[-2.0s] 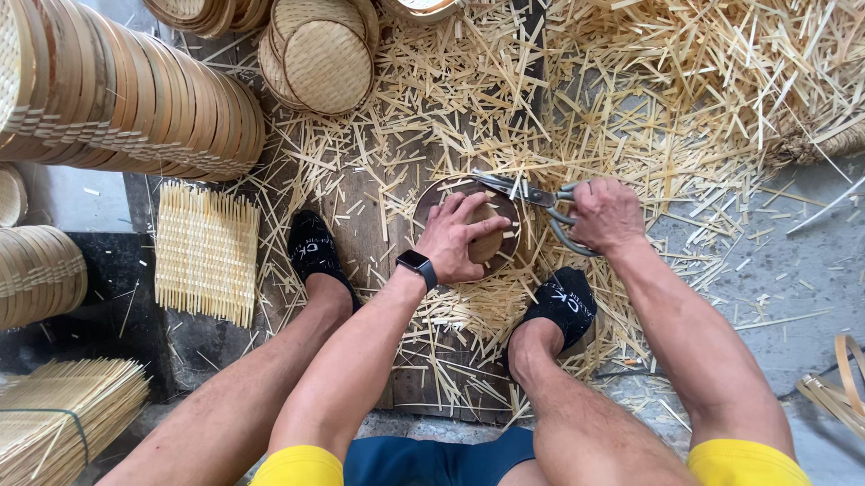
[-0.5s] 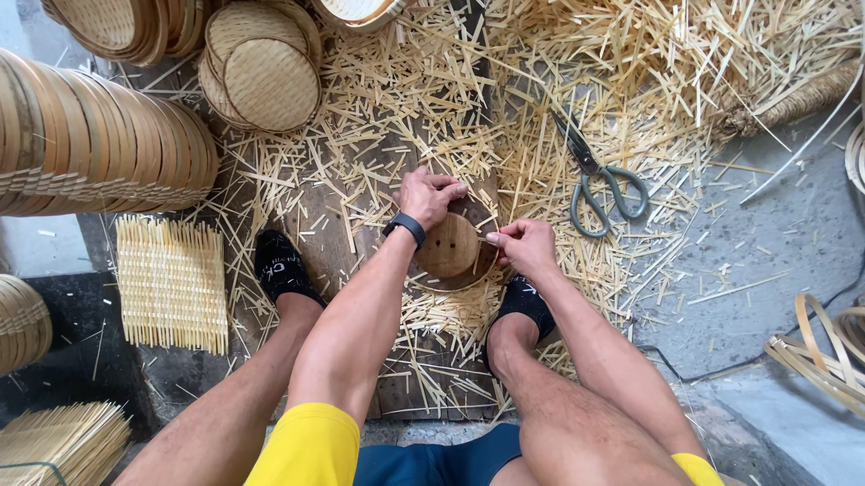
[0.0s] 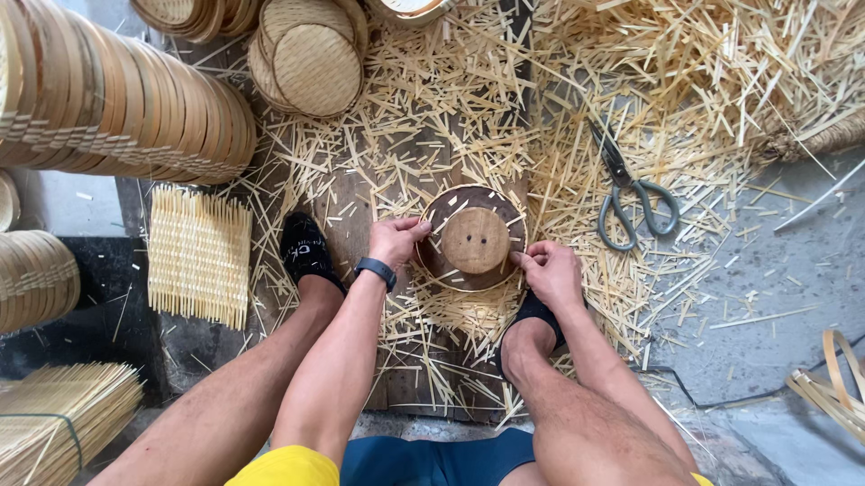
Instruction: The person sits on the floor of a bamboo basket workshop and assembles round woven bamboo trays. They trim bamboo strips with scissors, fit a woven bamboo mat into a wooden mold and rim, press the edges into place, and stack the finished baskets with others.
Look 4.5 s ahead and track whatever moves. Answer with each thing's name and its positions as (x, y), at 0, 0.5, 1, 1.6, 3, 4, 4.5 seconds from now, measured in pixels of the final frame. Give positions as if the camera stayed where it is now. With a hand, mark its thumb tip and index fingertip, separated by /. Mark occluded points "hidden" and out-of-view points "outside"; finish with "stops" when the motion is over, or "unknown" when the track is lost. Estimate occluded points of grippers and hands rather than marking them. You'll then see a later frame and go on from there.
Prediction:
round dark wooden mold: (473, 239) (468, 231) (461, 228) (508, 232) (512, 222) (480, 205) (487, 204)
round woven bamboo tray: (470, 239) (467, 232) (454, 228) (455, 207) outside outside outside
left hand: (428, 227)/(421, 221) (436, 252)/(440, 254) (426, 241)/(424, 237) (424, 184)/(432, 191) (11, 107)/(26, 98) (267, 246)/(221, 221) (215, 256)/(208, 257)
right hand: (514, 256)/(527, 256) (512, 261)/(510, 261) (506, 247)/(527, 233) (526, 246)/(517, 209) (575, 221)/(547, 236) (516, 242)/(504, 260) (528, 251)/(516, 261)

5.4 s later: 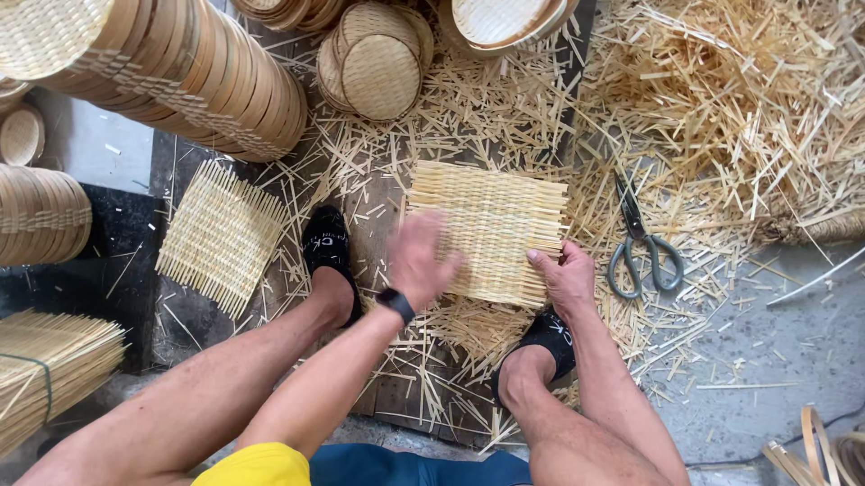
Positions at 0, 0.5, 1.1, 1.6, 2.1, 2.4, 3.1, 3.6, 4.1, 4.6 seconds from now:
bunch of bamboo hoops: (811, 456) (811, 456) (817, 480) (712, 332) (707, 340) stops
thin bamboo hoop: hidden hidden hidden hidden (606, 277) (574, 199) (543, 331) (524, 193) (503, 259) (487, 230)
left hand: (457, 257)/(440, 219) (417, 232)/(410, 222) (397, 217)/(356, 183) (359, 190)/(309, 159) (543, 214)/(540, 186) (462, 177)/(492, 187) (500, 161)/(489, 242) (416, 151)/(443, 163) (458, 175)/(448, 202) (436, 212)/(432, 206)
right hand: (529, 254)/(536, 241) (512, 252)/(517, 245) (742, 470)/(757, 454) (654, 347)/(648, 339) (718, 311)/(683, 309) (692, 242)/(661, 223) (532, 249)/(513, 236) (658, 196)/(602, 210) (594, 204)/(588, 231) (538, 233)/(549, 221)

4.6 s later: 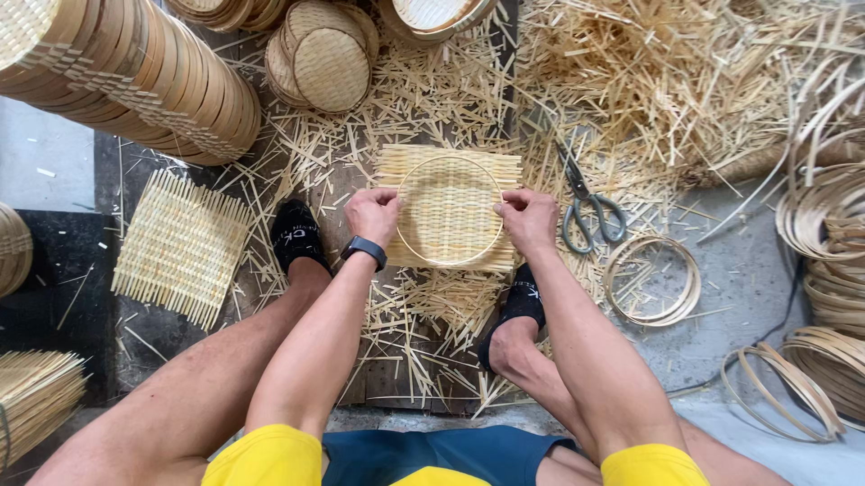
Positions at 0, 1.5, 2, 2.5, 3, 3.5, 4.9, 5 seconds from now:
large metal scissors: (582, 197) (582, 197) (582, 197) (582, 197) (582, 197) (582, 197) (575, 206) (579, 218)
square woven bamboo mat: (449, 208) (449, 208) (464, 200) (467, 199) (464, 198) (452, 204) (458, 223) (455, 221)
left hand: (399, 199)/(394, 194) (403, 207)/(393, 199) (454, 170)/(457, 163) (453, 176)/(454, 169) (453, 174)/(454, 165) (452, 171)/(449, 176) (462, 251)/(423, 202) (477, 239)/(431, 188)
right hand: (497, 206)/(505, 195) (497, 207)/(504, 201) (417, 272)/(428, 207) (425, 255)/(423, 215) (431, 252)/(422, 215) (464, 177)/(463, 170) (572, 249)/(589, 233) (572, 253)/(583, 243)

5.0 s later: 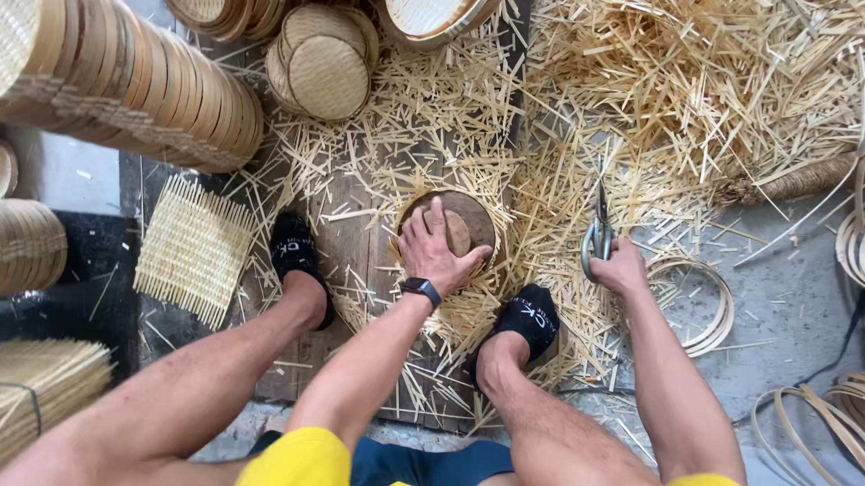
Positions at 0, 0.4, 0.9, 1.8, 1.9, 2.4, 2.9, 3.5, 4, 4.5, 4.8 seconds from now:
large metal scissors: (599, 229) (579, 249) (543, 263) (539, 235) (530, 228) (529, 225) (542, 227) (526, 219) (514, 214) (517, 214) (527, 217)
left hand: (482, 249)/(435, 196) (467, 266)/(472, 202) (474, 262)/(462, 203) (481, 262)/(455, 198) (486, 259)/(462, 199) (466, 277)/(486, 220) (471, 271)/(478, 213) (477, 268)/(465, 206) (452, 281)/(482, 228) (466, 271)/(472, 211) (473, 260)/(463, 202)
right hand: (591, 265)/(605, 255) (550, 265)/(549, 280) (522, 276)/(552, 286) (552, 248)/(572, 238) (543, 253)/(569, 236) (553, 240)/(566, 235) (561, 243)/(579, 237) (541, 242)/(568, 223) (537, 236)/(562, 222) (535, 236)/(556, 221) (544, 237)/(569, 229)

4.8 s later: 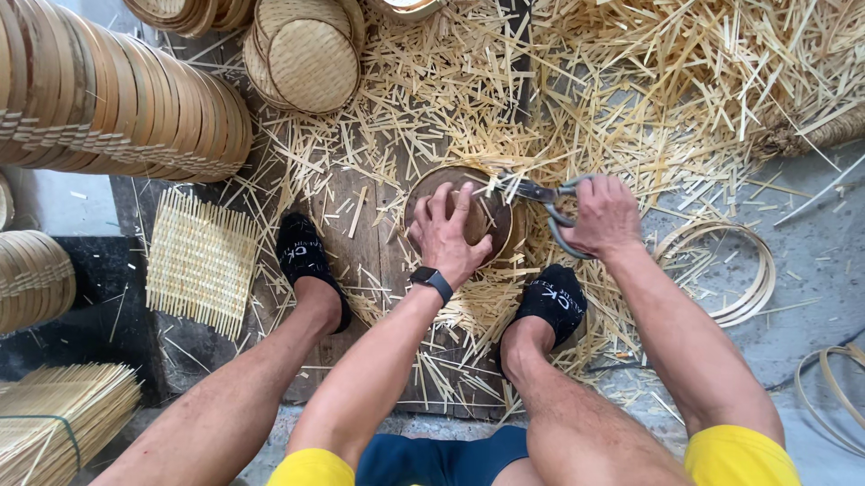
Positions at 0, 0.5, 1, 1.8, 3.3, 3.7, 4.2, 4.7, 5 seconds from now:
large metal scissors: (543, 196) (530, 193) (594, 171) (606, 174) stops
round dark wooden mold: (461, 217) (464, 223) (460, 225) (477, 239) (509, 220) (524, 234) (561, 245) (509, 220) (503, 223)
square woven bamboo mat: (464, 217) (463, 224) (460, 225) (476, 238) (493, 210) (468, 216) (443, 205) (217, 3) outside
thin bamboo hoop: (464, 217) (463, 224) (460, 225) (476, 238) (493, 210) (468, 216) (443, 205) (217, 3) outside
left hand: (489, 246)/(472, 186) (466, 266)/(493, 213) (472, 256)/(491, 209) (474, 171)/(466, 172) (473, 239)/(464, 211) (421, 194)/(431, 206) (484, 233)/(476, 211) (225, 94)/(237, 72) outside
right hand: (562, 212)/(588, 201) (558, 209)/(577, 191) (587, 198)/(623, 189) (521, 221)/(528, 219) (503, 243)/(526, 212) (558, 241)/(526, 230) (621, 259)/(571, 251) (530, 233)/(518, 223) (545, 229)/(522, 226)

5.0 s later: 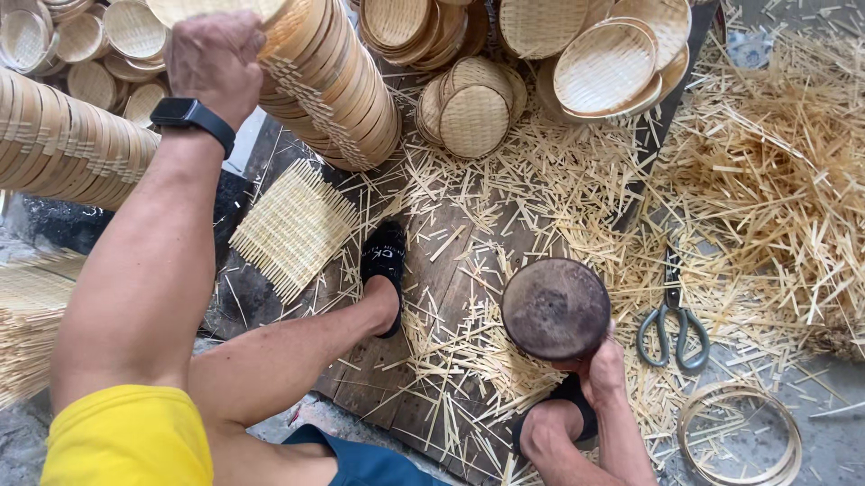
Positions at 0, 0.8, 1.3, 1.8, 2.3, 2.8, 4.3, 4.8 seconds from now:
round dark wooden mold: (556, 309) (573, 312) (559, 293) (549, 287) hidden hidden hidden hidden
square woven bamboo mat: (223, 8) (239, 20) (253, 24) (266, 29) (281, 35) stops
square woven bamboo mat: (293, 229) (293, 229) (291, 217) (297, 197) (550, 286) (534, 283) stops
thin bamboo hoop: (223, 8) (239, 20) (253, 24) (266, 29) (281, 35) stops
thin bamboo hoop: hidden hidden hidden hidden hidden hidden (782, 371) (635, 434)
left hand: (248, 30)/(256, 34) (273, 53)/(281, 48) (342, 254)/(309, 206) (299, 238)/(291, 229) (517, 343)/(530, 327) (485, 271)/(479, 258) (658, 313)/(676, 307) (606, 284)/(628, 317)
right hand: (593, 330)/(571, 320) (605, 328)/(598, 329) (577, 329)/(563, 324) (587, 324)/(575, 333) (594, 309)/(594, 299) (574, 308)/(581, 301) (656, 403)/(668, 397) (624, 351)/(630, 334)

